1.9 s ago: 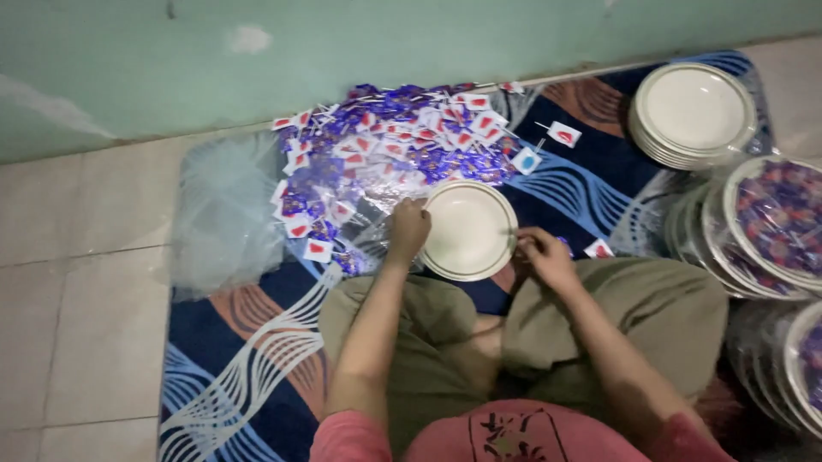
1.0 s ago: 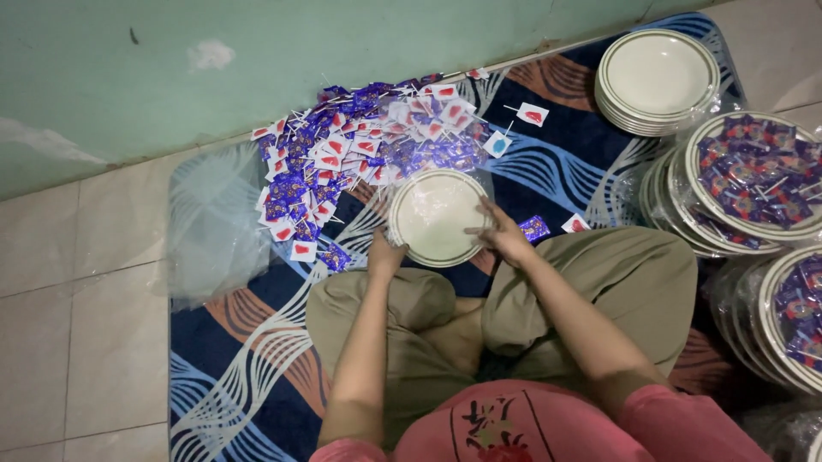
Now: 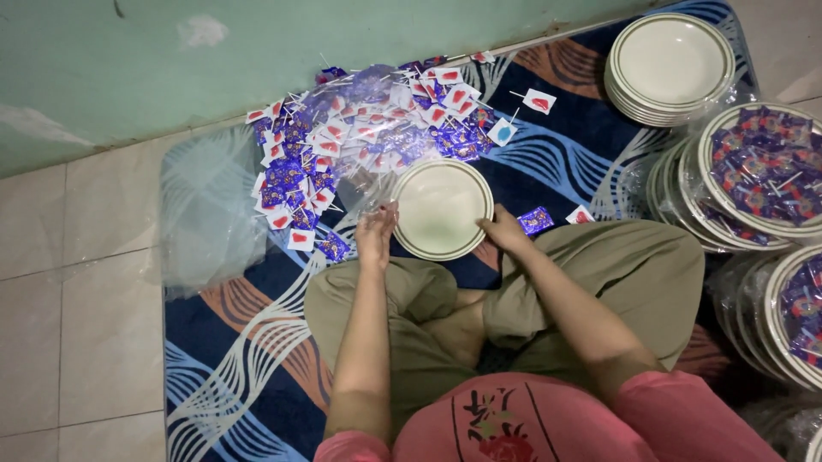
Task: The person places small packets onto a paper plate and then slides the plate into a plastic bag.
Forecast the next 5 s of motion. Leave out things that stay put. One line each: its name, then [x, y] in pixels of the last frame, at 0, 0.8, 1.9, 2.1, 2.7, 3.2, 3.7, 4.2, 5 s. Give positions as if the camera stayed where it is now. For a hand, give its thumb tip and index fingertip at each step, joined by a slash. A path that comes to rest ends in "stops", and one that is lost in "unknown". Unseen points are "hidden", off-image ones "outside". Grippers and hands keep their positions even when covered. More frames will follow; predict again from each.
cream plate with green rim: [442, 209] [468, 264] [468, 230] [469, 227] [457, 196] [467, 178] [478, 168] [478, 153] [478, 156]
clear plastic bag: [383, 144] [407, 153] [417, 156] [417, 147] [428, 143] [452, 157] [483, 182] stops
left hand: [386, 208]/[383, 212] [410, 214]/[411, 215] [407, 217]/[404, 209] [409, 218]/[408, 216] [415, 214]/[413, 206] [451, 244]/[449, 236] [445, 239]/[446, 239] [451, 244]/[441, 242] [445, 240]/[449, 232]
right hand: [476, 221]/[484, 214] [496, 223]/[483, 203] [510, 206]/[508, 191] [512, 206]/[511, 194] [499, 217]/[506, 202] [491, 216]/[510, 196] [491, 205]/[525, 191] [486, 202]/[509, 187] [536, 230]/[538, 214]

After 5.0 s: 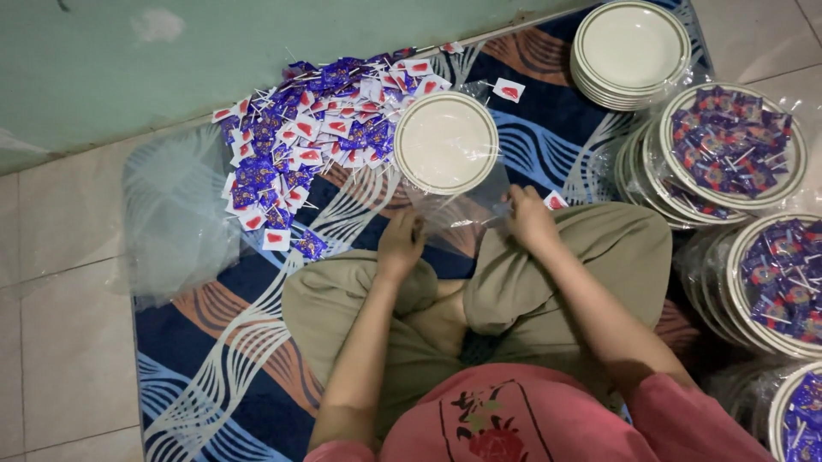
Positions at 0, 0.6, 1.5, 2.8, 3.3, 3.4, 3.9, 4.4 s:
cream plate with green rim: [446, 142] [446, 142] [446, 142] [448, 170] [453, 162] [456, 165] [445, 177] [438, 171]
left hand: [419, 231]/[422, 222] [418, 214]/[419, 221] [401, 229]/[400, 212] [397, 222]/[389, 208] [414, 229]/[414, 222] [412, 222]/[411, 220] [408, 200]/[412, 199] [406, 233]/[404, 212]
right hand: [506, 216]/[508, 201] [501, 176]/[507, 184] [506, 187]/[506, 179] [491, 191]/[496, 181] [505, 176]/[508, 186] [505, 177]/[512, 187] [495, 182]/[506, 194] [498, 187]/[502, 180]

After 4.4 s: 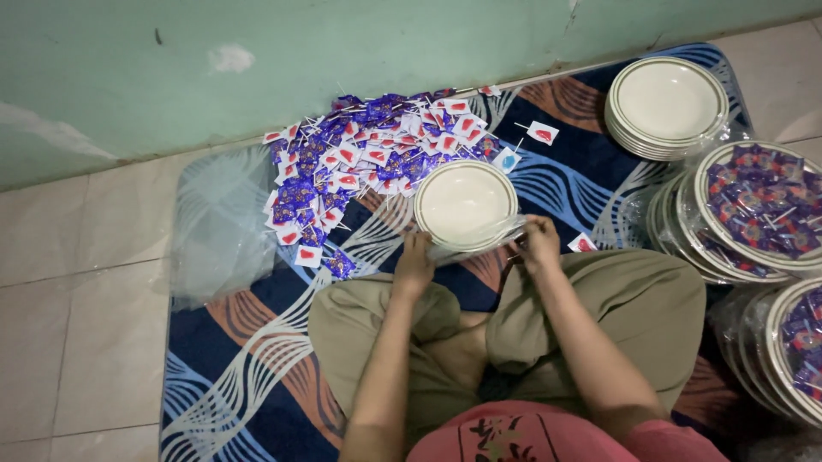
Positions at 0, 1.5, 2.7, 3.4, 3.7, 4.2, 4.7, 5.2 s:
cream plate with green rim: [466, 205] [458, 223] [438, 211] stops
clear plastic bag: [467, 212] [463, 224] [443, 222] [443, 218] stops
purple and white lollipop packet: [308, 255] [308, 255] [308, 255] [367, 258] [374, 256] [386, 243] [439, 252] [457, 255]
left hand: [431, 262]/[430, 241] [412, 240]/[412, 234] [366, 230]/[370, 231] [352, 260]/[343, 242] [374, 270]/[366, 244] [397, 247]/[395, 236] [425, 254]/[429, 237] [356, 261]/[345, 240]
right hand: [524, 224]/[528, 218] [500, 223]/[506, 220] [486, 209]/[488, 206] [494, 230]/[494, 225] [497, 230]/[495, 226] [491, 229]/[482, 222] [459, 253]/[455, 250] [480, 267]/[484, 242]

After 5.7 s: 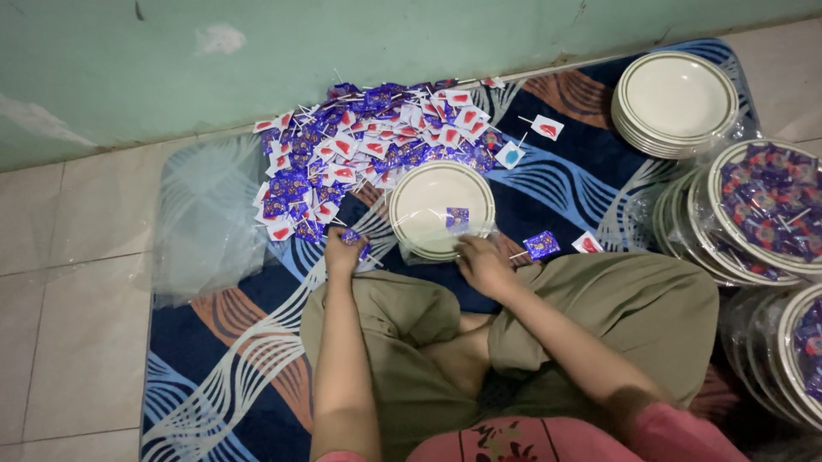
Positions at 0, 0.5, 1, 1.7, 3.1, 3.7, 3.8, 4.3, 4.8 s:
purple and white lollipop packet: [457, 218] [451, 191] stops
purple and white lollipop packet: [356, 243] [383, 238] [420, 242] [465, 240] [435, 196] stops
purple and white lollipop packet: hidden hidden hidden hidden [372, 226] [424, 234] [437, 238] [455, 259] [450, 234]
left hand: [366, 240]/[348, 234] [377, 235]/[374, 228] [409, 244]/[405, 235] [368, 231]/[359, 226] [362, 228]/[352, 220] [413, 240]/[412, 230] [423, 241]/[422, 233] [372, 222]/[368, 216] [371, 230]/[359, 211]
right hand: [458, 262]/[458, 247] [438, 246]/[445, 219] [449, 261]/[446, 251] [474, 264]/[475, 267] [489, 238]/[485, 238] [467, 257]/[460, 224] [466, 256]/[459, 240] [478, 264]/[479, 264] [459, 256]/[458, 245]

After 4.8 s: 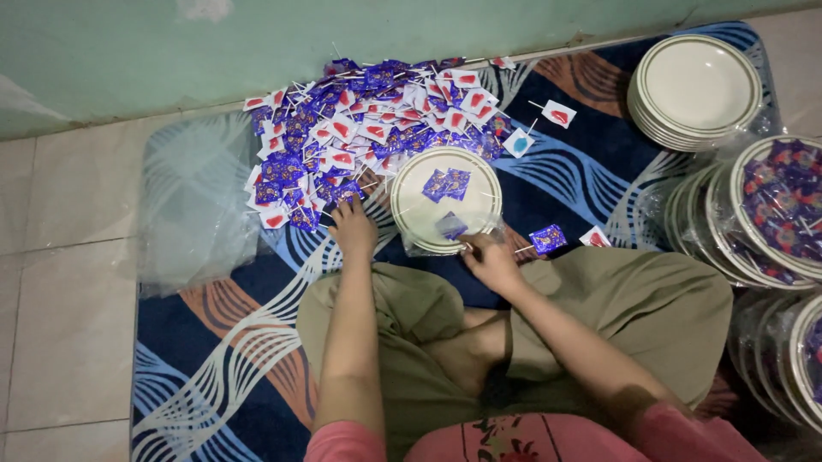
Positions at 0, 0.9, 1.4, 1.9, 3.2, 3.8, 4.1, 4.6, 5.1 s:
purple and white lollipop packet: [451, 226] [468, 188] stops
purple and white lollipop packet: [344, 193] [362, 199] [422, 234] [449, 259] [453, 232] [456, 175] stops
purple and white lollipop packet: hidden hidden hidden hidden [327, 204] [348, 212] [394, 190] [458, 234] [470, 235]
left hand: [368, 219]/[356, 199] [357, 211]/[354, 202] [420, 233]/[415, 217] [404, 220]/[405, 209] [343, 207]/[347, 218] [375, 223]/[358, 219] [395, 218]/[398, 211] [432, 254]/[431, 259] [396, 214]/[395, 213]
right hand: [461, 250]/[460, 238] [436, 238]/[450, 209] [467, 247]/[461, 225] [469, 264]/[470, 263] [464, 255]/[462, 253] [448, 228]/[444, 227] [459, 238]/[454, 235] [451, 245]/[448, 251] [471, 236]/[475, 232]

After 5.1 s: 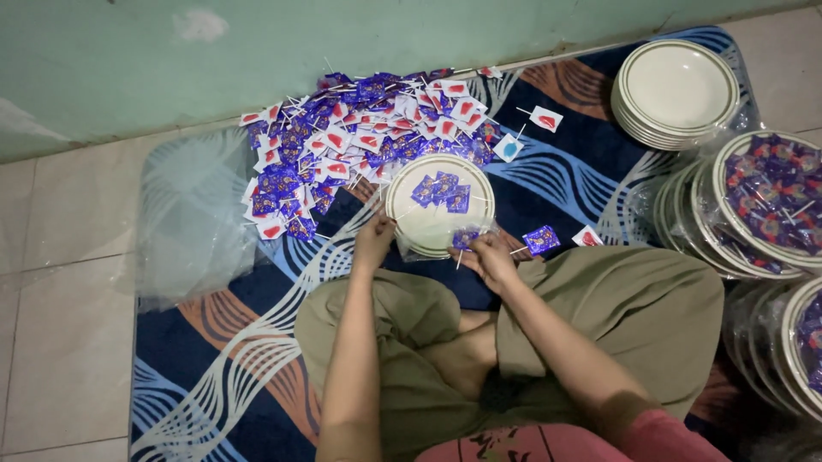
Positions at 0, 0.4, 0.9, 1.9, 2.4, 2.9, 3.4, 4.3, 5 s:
purple and white lollipop packet: [465, 240] [456, 214] [461, 212] hidden hidden hidden hidden hidden hidden
purple and white lollipop packet: hidden hidden hidden hidden [354, 187] [431, 231] [457, 247] [452, 198] hidden
purple and white lollipop packet: hidden hidden hidden hidden hidden hidden hidden [335, 185] [429, 221]
left hand: [391, 222]/[391, 221] [396, 227]/[387, 213] [399, 230]/[391, 219] [352, 194]/[336, 172] [365, 193]/[350, 185] [428, 229]/[422, 231] [374, 221]/[366, 210] [349, 214]/[338, 199] [426, 232]/[424, 215]
right hand: [466, 240]/[470, 237] [451, 224]/[457, 214] [462, 218]/[459, 218] [474, 236]/[467, 228] [474, 235]/[466, 226] [459, 259]/[445, 246] [476, 257]/[479, 259] [439, 216]/[436, 215] [477, 229]/[471, 215]

